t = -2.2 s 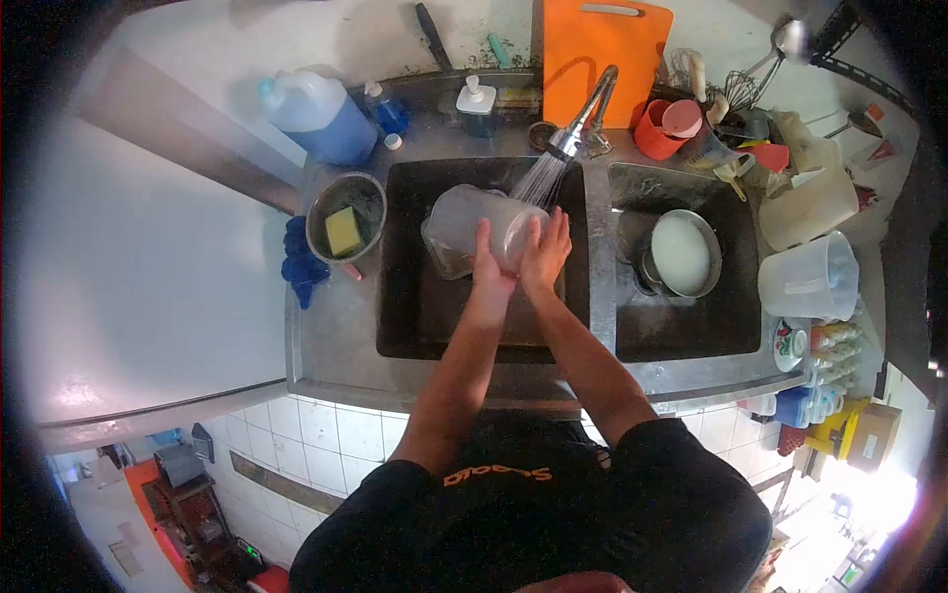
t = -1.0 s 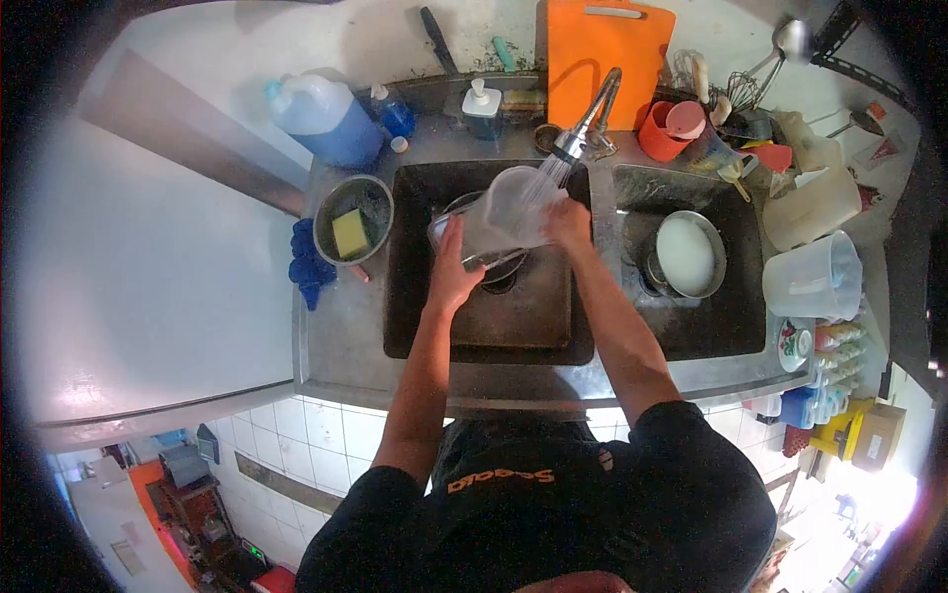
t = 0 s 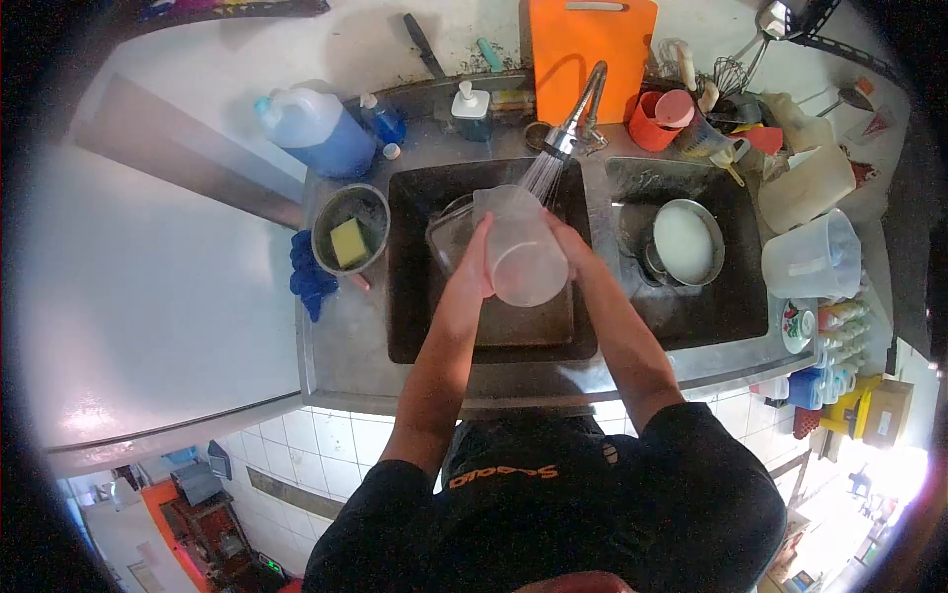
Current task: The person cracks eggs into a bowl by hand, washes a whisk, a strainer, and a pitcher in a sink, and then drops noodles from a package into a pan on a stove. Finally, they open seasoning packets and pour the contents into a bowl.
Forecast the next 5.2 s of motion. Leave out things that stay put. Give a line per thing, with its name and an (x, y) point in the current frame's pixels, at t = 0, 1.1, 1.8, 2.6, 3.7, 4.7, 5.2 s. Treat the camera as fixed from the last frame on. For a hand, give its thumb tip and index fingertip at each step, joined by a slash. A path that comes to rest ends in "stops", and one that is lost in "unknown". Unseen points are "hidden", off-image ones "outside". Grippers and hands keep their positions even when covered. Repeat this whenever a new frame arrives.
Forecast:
translucent plastic pitcher: (520, 248) (404, 304) (412, 342) outside (241, 535) (200, 543) (188, 546)
left hand: (490, 216)/(517, 228) (394, 331)/(376, 306) (397, 329)/(441, 312) outside outside (301, 582)/(303, 582) outside
right hand: (545, 206)/(524, 221) (590, 157)/(590, 147) (533, 232)/(521, 241) (326, 515)/(347, 529) (250, 512)/(251, 508) (203, 530)/(204, 529) (189, 537)/(191, 535)

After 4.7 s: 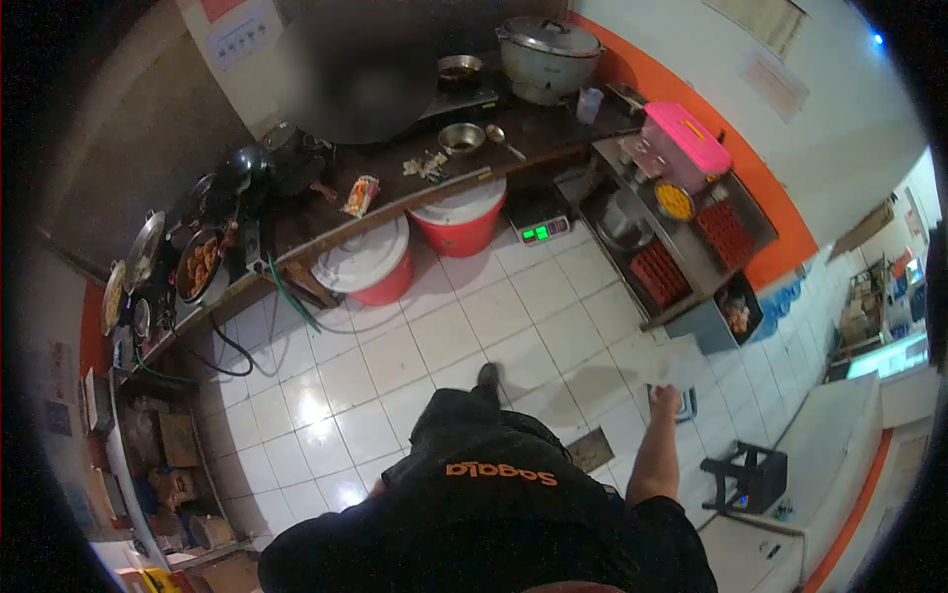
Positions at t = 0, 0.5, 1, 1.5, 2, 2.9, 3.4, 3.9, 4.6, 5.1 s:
translucent plastic pitcher: (670, 365) (708, 252) (715, 245) (700, 218) stops
instant noodle packet: (361, 196) (361, 196) (361, 196) (359, 193) (354, 186) (329, 116) (345, 96) (347, 90) (345, 95) (335, 96)
left hand: (395, 479)/(393, 478) (391, 278)/(394, 279) (449, 280)/(449, 278) (365, 213)/(352, 224) (360, 195)/(356, 202) (329, 131)/(344, 128) (336, 107)/(348, 106) (338, 99)/(347, 97) (339, 104)/(344, 103) (326, 109)/(335, 106)
right hand: (667, 386)/(663, 386) (709, 270)/(705, 276) (719, 277)/(725, 273) (617, 256)/(615, 261) (422, 134)/(423, 140) (340, 104)/(340, 104) (347, 88)/(351, 88) (353, 80)/(357, 81) (362, 77)/(367, 80) (350, 76)/(350, 75)

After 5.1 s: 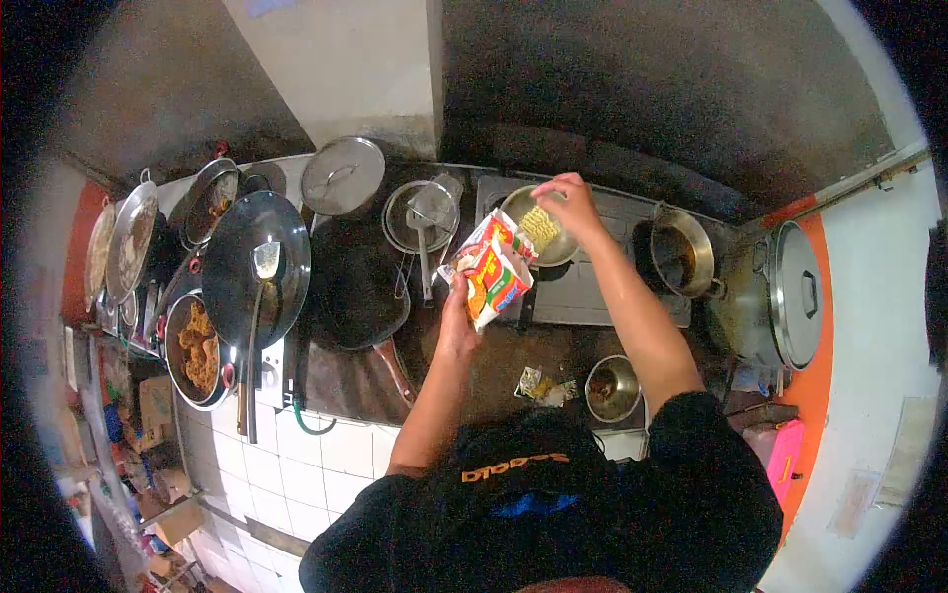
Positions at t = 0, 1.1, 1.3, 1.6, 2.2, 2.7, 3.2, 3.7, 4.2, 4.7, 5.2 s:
instant noodle packet: (489, 270) (504, 241) (508, 236) (508, 234) (450, 254) (530, 286) (662, 407) (637, 464) (648, 468) (652, 469) (631, 457)
scissors: (549, 411) (549, 411) (549, 411) (549, 411) (549, 411) (549, 411) (549, 411) (549, 411) (554, 409) (555, 429) (502, 415)
left hand: (458, 274)/(479, 265) (470, 257)/(486, 242) (471, 250)/(484, 237) (463, 248)/(476, 236) (411, 272)/(425, 261) (491, 298)/(502, 285) (525, 401)/(520, 388) (543, 381)/(511, 367) (566, 416)/(532, 408) (567, 427)/(539, 422) (507, 433)/(485, 414)
right hand: (538, 206)/(539, 198) (529, 242)/(535, 216) (529, 229)/(534, 203) (546, 204)/(547, 192) (551, 213)/(555, 203) (555, 325)/(572, 274) (667, 419)/(680, 402) (642, 471)/(652, 460) (651, 476)/(662, 463) (656, 477)/(664, 464) (639, 464)/(644, 451)

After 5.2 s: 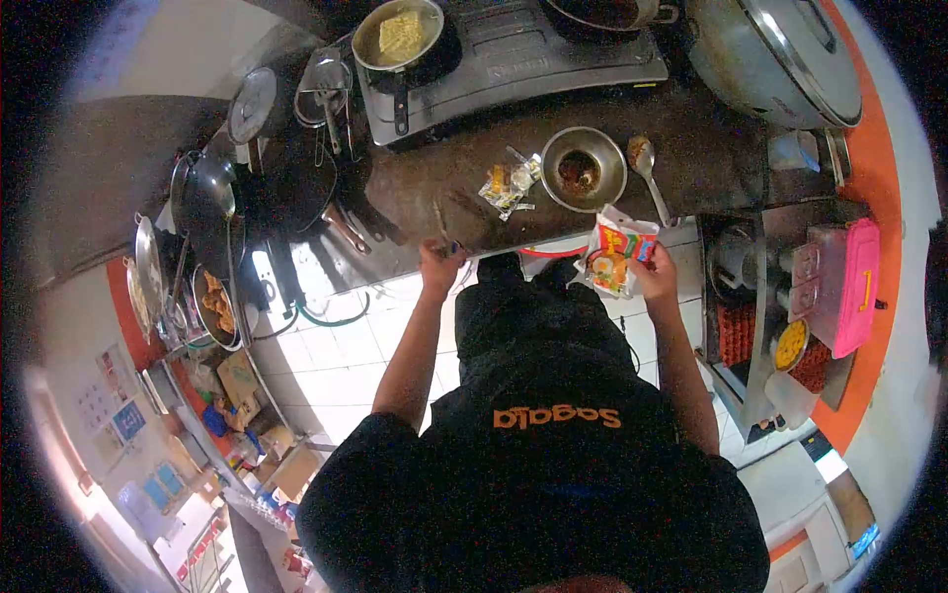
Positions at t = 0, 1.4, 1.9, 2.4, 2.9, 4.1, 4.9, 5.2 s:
instant noodle packet: (618, 252) (523, 247) (513, 220) (518, 218) (549, 254) (642, 301) (740, 455) (769, 430)
scissors: (444, 233) (436, 212) stops
empty foil seasoning sachets: (510, 184) (512, 201) (524, 229) (524, 226) (533, 260) hidden hidden hidden
left hand: (466, 253)/(441, 240) (501, 205)/(512, 196) (520, 239)/(529, 218) (519, 226)/(530, 209) (506, 196)/(512, 181) (646, 318)/(647, 307) (641, 350)/(643, 337) (554, 311)/(556, 304)
right hand: (631, 260)/(636, 241) (533, 251)/(537, 240) (537, 233)/(522, 222) (516, 232)/(524, 217) (555, 264)/(562, 251) (643, 317)/(646, 302) (742, 457)/(740, 460) (765, 442)/(759, 436)

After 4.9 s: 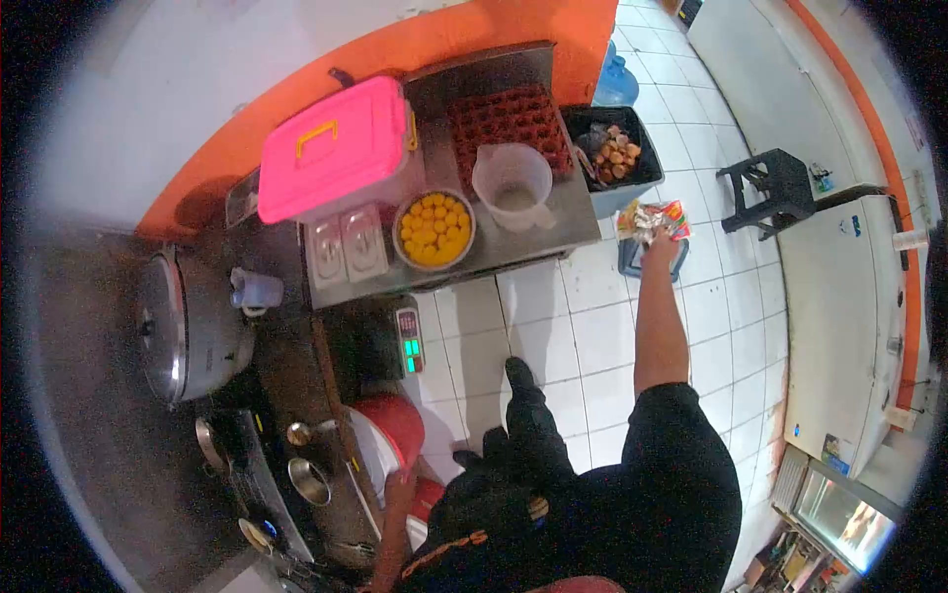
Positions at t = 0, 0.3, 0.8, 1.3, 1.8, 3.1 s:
instant noodle packet: (653, 222) (626, 151) (594, 138) hidden hidden hidden
left hand: (413, 482)/(408, 473) (395, 524)/(394, 519) (403, 515)/(402, 509) (523, 560)/(518, 562) (594, 557)/(601, 552) outside
right hand: (654, 224)/(664, 217) (641, 158)/(640, 165) (628, 142)/(625, 143) (569, 375)/(563, 369) (453, 471)/(448, 463) outside

